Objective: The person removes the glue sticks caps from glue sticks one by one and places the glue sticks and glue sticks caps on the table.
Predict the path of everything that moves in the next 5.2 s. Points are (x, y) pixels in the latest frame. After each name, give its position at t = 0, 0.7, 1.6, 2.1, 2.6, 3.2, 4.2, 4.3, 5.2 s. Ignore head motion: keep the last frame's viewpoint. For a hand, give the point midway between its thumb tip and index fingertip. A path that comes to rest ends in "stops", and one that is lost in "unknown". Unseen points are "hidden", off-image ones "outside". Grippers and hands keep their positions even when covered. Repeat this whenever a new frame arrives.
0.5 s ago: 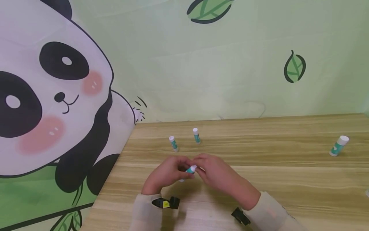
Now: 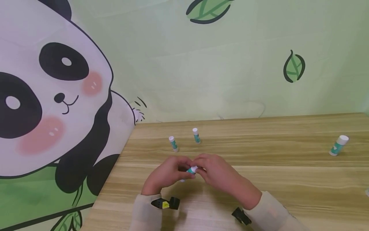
teal and white glue stick: (189, 172) (188, 172) (191, 173) (199, 175) (205, 179) (209, 182) (217, 185) (219, 186) (225, 190)
white glue stick cap: (195, 168) (198, 166) (204, 160) (210, 161) (217, 164) (227, 165) (237, 175) (238, 177) (242, 189)
left hand: (193, 168) (192, 169) (194, 169) (200, 172) (206, 175) (209, 177) (216, 181) (217, 182) (224, 185)
right hand: (190, 164) (193, 162) (200, 156) (205, 157) (211, 160) (221, 161) (230, 172) (231, 174) (234, 184)

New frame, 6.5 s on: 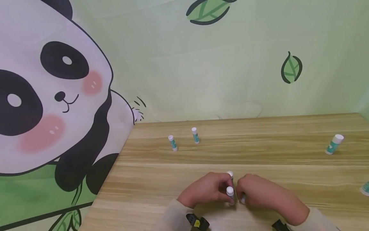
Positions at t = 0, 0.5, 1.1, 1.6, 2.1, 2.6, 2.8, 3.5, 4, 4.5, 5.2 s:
left hand: (227, 191) (227, 191) (227, 192) (228, 192) (227, 192) (228, 190) (227, 189) (218, 177) (211, 169) (202, 160) (191, 152)
right hand: (236, 194) (237, 195) (237, 195) (237, 196) (237, 195) (234, 191) (233, 188) (229, 186) (226, 185) (223, 183) (222, 180)

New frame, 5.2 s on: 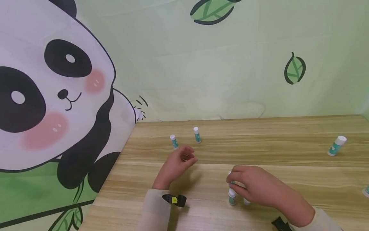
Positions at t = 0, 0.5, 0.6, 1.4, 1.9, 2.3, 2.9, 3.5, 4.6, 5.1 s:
teal and white glue stick: (175, 144) (175, 144) (175, 144) (175, 144) (175, 144) (175, 144) (175, 144) (175, 143) (174, 143) (187, 137)
white glue stick cap: (172, 137) (172, 137) (172, 137) (172, 137) (172, 137) (172, 137) (172, 137) (173, 137) (180, 142) (194, 135)
left hand: (193, 152) (185, 148) (182, 147) (174, 142) (170, 140) (169, 138) (170, 133) (174, 132) (175, 141) (184, 140)
right hand: (224, 180) (222, 179) (221, 178) (220, 174) (215, 172) (213, 170) (209, 169) (208, 169) (209, 168) (212, 162)

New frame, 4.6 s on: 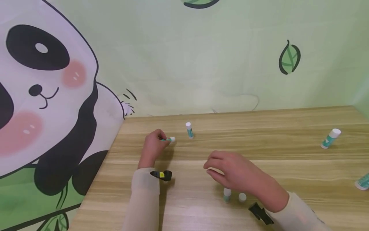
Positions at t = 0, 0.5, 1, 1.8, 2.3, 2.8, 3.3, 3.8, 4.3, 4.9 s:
teal and white glue stick: (166, 141) (179, 135) (198, 142) (204, 146) (205, 146) (206, 148) (210, 149) (212, 147) (211, 149) (210, 152)
white glue stick cap: (172, 139) (187, 131) (208, 140) (216, 145) (219, 145) (221, 147) (221, 147) (223, 145) (222, 146) (221, 150)
left hand: (167, 138) (176, 136) (193, 144) (199, 147) (200, 147) (206, 146) (211, 146) (212, 146) (211, 147) (210, 150)
right hand: (203, 167) (207, 161) (211, 147) (212, 145) (213, 144) (213, 145) (213, 147) (214, 142) (214, 144) (214, 147)

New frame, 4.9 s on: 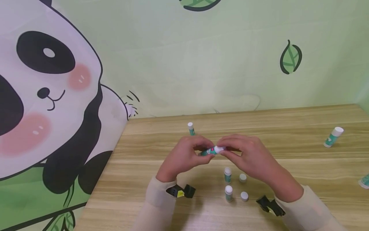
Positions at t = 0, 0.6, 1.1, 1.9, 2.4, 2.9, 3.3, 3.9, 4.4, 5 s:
teal and white glue stick: (210, 151) (209, 154) (210, 155) (210, 152) (211, 151) (212, 150) (212, 150) (218, 153) (222, 156) (223, 157)
white glue stick cap: (221, 150) (220, 151) (220, 153) (226, 147) (231, 144) (233, 145) (234, 147) (238, 150) (239, 155) (240, 158)
left hand: (211, 150) (209, 152) (208, 153) (207, 151) (209, 147) (210, 147) (211, 146) (214, 148) (218, 151) (219, 152)
right hand: (214, 147) (214, 149) (214, 151) (221, 147) (225, 143) (226, 145) (226, 147) (229, 149) (231, 154) (232, 156)

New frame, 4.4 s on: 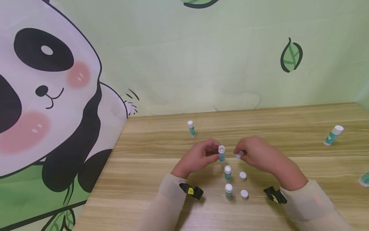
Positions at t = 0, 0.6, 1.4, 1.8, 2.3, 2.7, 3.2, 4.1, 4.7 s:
teal and white glue stick: (221, 155) (223, 156) (227, 159) stops
white glue stick cap: (239, 154) (239, 156) (239, 162) stops
left hand: (217, 150) (219, 151) (222, 154) (222, 154) (222, 155) (222, 155) (222, 155) (219, 151) (211, 143)
right hand: (231, 153) (232, 155) (232, 158) (232, 159) (232, 161) (232, 161) (232, 161) (230, 154) (228, 147)

